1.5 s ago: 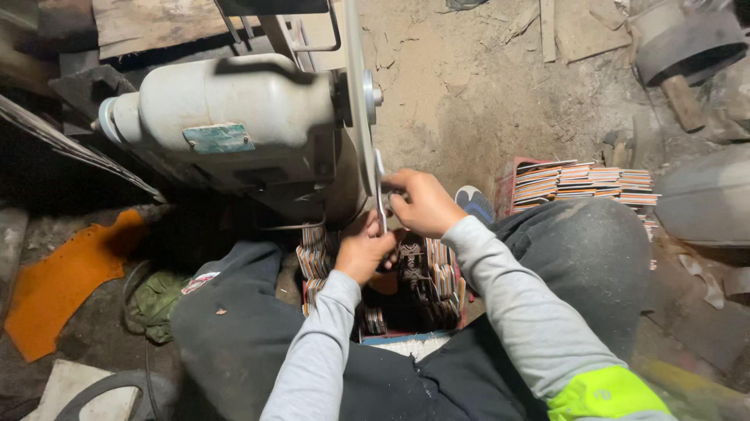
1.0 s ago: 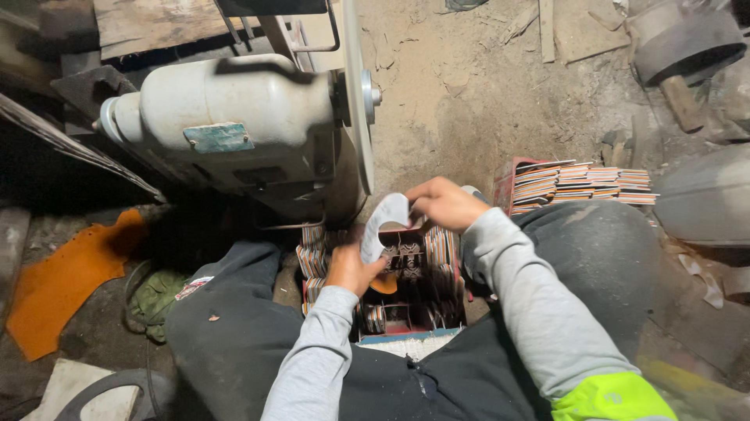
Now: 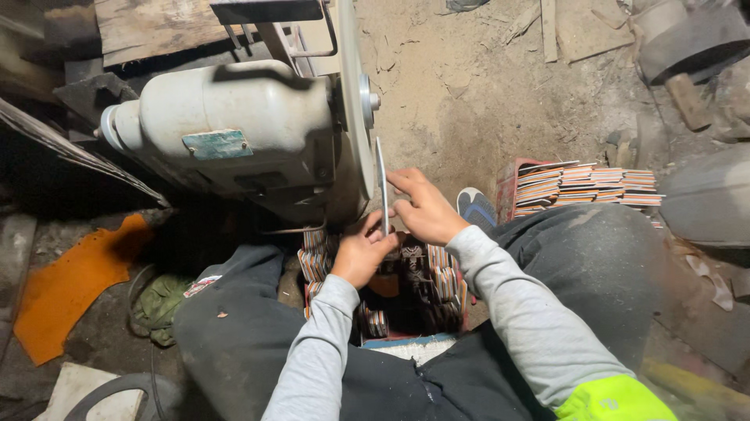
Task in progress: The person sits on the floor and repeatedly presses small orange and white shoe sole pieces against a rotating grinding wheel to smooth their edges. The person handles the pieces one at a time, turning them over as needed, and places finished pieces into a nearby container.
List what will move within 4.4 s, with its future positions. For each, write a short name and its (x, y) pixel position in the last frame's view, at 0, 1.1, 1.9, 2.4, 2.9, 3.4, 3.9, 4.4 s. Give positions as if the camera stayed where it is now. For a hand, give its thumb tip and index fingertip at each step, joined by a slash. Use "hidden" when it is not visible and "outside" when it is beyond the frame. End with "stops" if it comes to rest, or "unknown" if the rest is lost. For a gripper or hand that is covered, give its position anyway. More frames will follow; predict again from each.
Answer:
white curved sole piece: (382, 187) (392, 225) (379, 247) (395, 255) (409, 266) stops
orange curved sole piece: hidden hidden (371, 274) (366, 260) (400, 242) (373, 185) (375, 211) (374, 187)
left hand: (396, 238)/(393, 212) (394, 279)/(384, 244) (379, 269)/(361, 253) (374, 268)/(358, 246) (391, 278)/(403, 275) (385, 222)/(391, 221) (388, 254)/(389, 241) (389, 233)/(387, 219)
right hand: (403, 203)/(386, 171) (399, 225)/(396, 221) (384, 274)/(389, 248) (393, 289)/(384, 272) (429, 221)/(415, 215) (387, 191)/(375, 159) (395, 212)/(378, 188) (389, 191)/(372, 161)

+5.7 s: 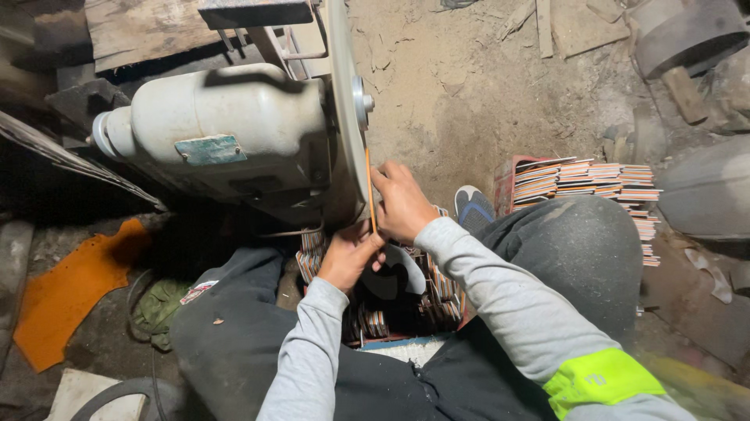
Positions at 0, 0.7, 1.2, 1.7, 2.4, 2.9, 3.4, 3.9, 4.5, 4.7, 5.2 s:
orange curved sole piece: (370, 191) (373, 178) (371, 201) (373, 184) (392, 230) (394, 231) (376, 188) (371, 186) (373, 188) (369, 188) (382, 217)
left hand: (385, 233)/(387, 234) (384, 220)/(384, 219) (386, 249)/(391, 242) (388, 229)/(389, 218) (418, 285)/(394, 270) (402, 270)/(366, 231) (397, 228)/(393, 216) (388, 229)/(387, 220) (396, 231)/(391, 209) (393, 229)/(390, 218) (402, 260)/(384, 236)
right hand: (384, 201)/(365, 169) (387, 188)/(370, 159) (388, 218)/(370, 187) (391, 199)/(370, 158) (402, 259)/(385, 222) (425, 232)/(417, 213) (393, 194)/(377, 168) (395, 199)/(373, 171) (390, 192)/(372, 170) (388, 191)/(368, 167) (402, 219)/(384, 202)

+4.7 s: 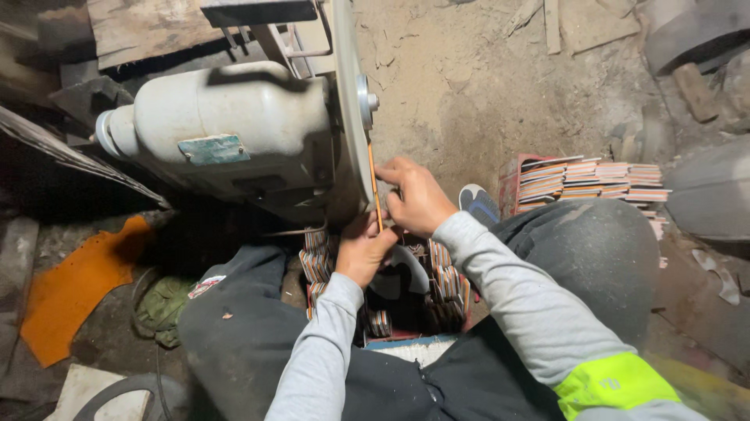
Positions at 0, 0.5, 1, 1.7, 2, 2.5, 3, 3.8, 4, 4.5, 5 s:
orange curved sole piece: (375, 188) (387, 218) (375, 182) (379, 184) (377, 195) (396, 223) (402, 215) (374, 189) (377, 204) (377, 184) (377, 202)
left hand: (399, 230)/(395, 219) (407, 262)/(389, 237) (393, 223)/(390, 231) (402, 226)/(400, 213) (400, 240)/(398, 230) (421, 264)/(393, 237) (410, 261)/(421, 247) (389, 237)/(386, 217) (391, 261)/(391, 238) (390, 229)/(391, 220) (388, 256)/(391, 234)
right hand: (394, 192)/(374, 168) (408, 220)/(390, 203) (390, 198)/(375, 177) (396, 195)/(378, 178) (396, 213)/(377, 192) (413, 219)/(400, 206) (407, 208)/(405, 204) (397, 197)/(377, 171) (403, 216)/(381, 194) (392, 194)/(378, 168) (396, 220)/(377, 193)

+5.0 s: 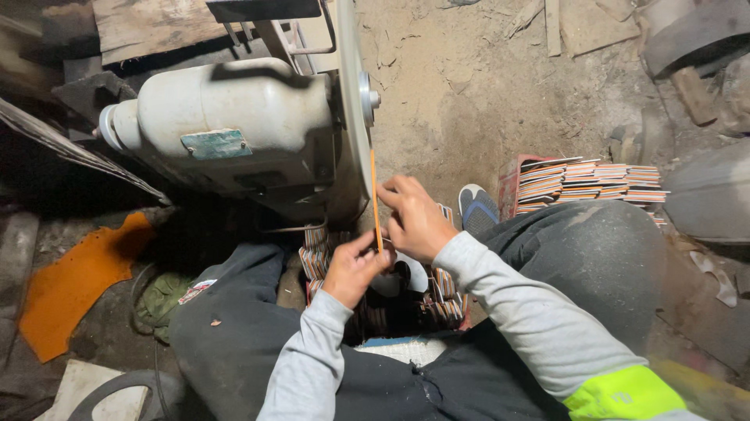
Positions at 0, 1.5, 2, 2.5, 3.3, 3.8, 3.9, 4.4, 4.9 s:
orange curved sole piece: (376, 201) (399, 236) (388, 199) (376, 187) (372, 186) (385, 220) (386, 214) (374, 194) (385, 213)
left hand: (387, 256)/(391, 234) (433, 284)/(413, 256) (403, 239)/(391, 212) (390, 229)/(386, 210) (386, 226)/(385, 208) (401, 267)/(381, 233) (402, 258)/(384, 225) (387, 239)/(389, 226) (399, 261)/(369, 244)
right hand: (396, 219)/(376, 192) (415, 244)/(399, 204) (399, 189)/(390, 180) (403, 193)/(375, 168) (394, 190)/(372, 166) (420, 217)/(398, 206) (414, 210)/(392, 197) (400, 203)/(375, 181) (421, 211)/(403, 204)

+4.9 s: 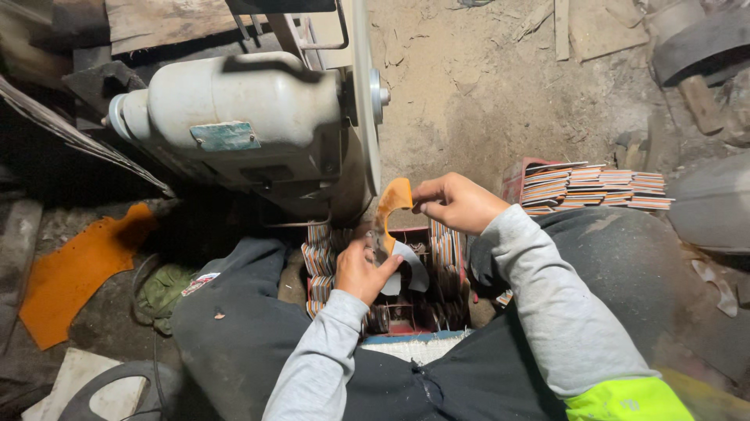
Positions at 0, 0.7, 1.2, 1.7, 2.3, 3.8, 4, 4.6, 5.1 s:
orange curved sole piece: (388, 210) (388, 223) (392, 227) (399, 190) (380, 182) (397, 238) (401, 234) (398, 242) (407, 250)
left hand: (400, 259)/(370, 241) (398, 266)/(390, 237) (386, 249)/(360, 241) (410, 244)/(404, 222) (390, 226)/(394, 212) (396, 284)/(383, 260) (409, 287)/(391, 265) (387, 269)/(371, 250) (376, 258)/(361, 243)
right hand: (424, 210)/(406, 202) (422, 213)/(398, 202) (422, 222)/(417, 216) (409, 209)/(403, 181) (397, 199)/(382, 159) (421, 248)/(406, 226) (410, 232)/(408, 226) (411, 249)/(410, 227) (389, 286)/(384, 265)

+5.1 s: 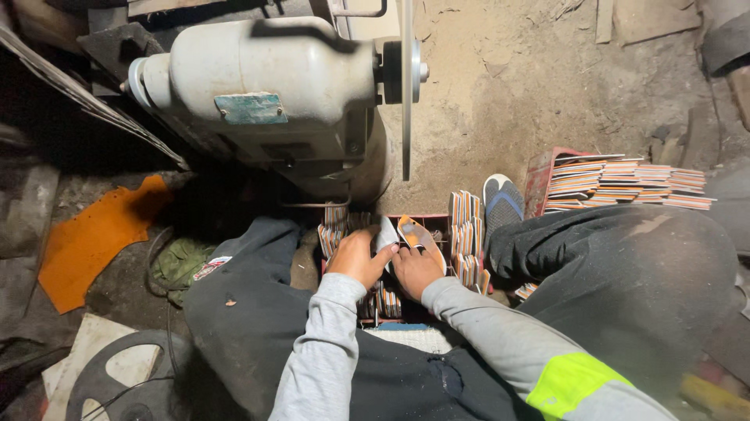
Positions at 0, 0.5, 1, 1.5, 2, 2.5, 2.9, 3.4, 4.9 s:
orange curved sole piece: (423, 240) (437, 256) stops
white curved sole piece: (387, 237) (418, 237) (430, 218) (411, 162) (420, 206) (406, 185) (413, 191) (405, 168) (421, 194)
left hand: (395, 247)/(378, 230) (413, 262)/(396, 237) (425, 264)/(432, 245) (418, 206)/(422, 203) (406, 254)/(393, 218) (411, 244)/(413, 216) (411, 248)/(408, 217) (408, 214)/(412, 204) (423, 245)/(422, 222)
right hand: (403, 276)/(398, 253) (463, 233)/(446, 221) (445, 178)/(436, 167) (420, 167)/(412, 140) (441, 202)/(427, 184) (421, 197)/(407, 160) (427, 206)/(417, 171) (418, 175)/(401, 140) (438, 202)/(420, 176)

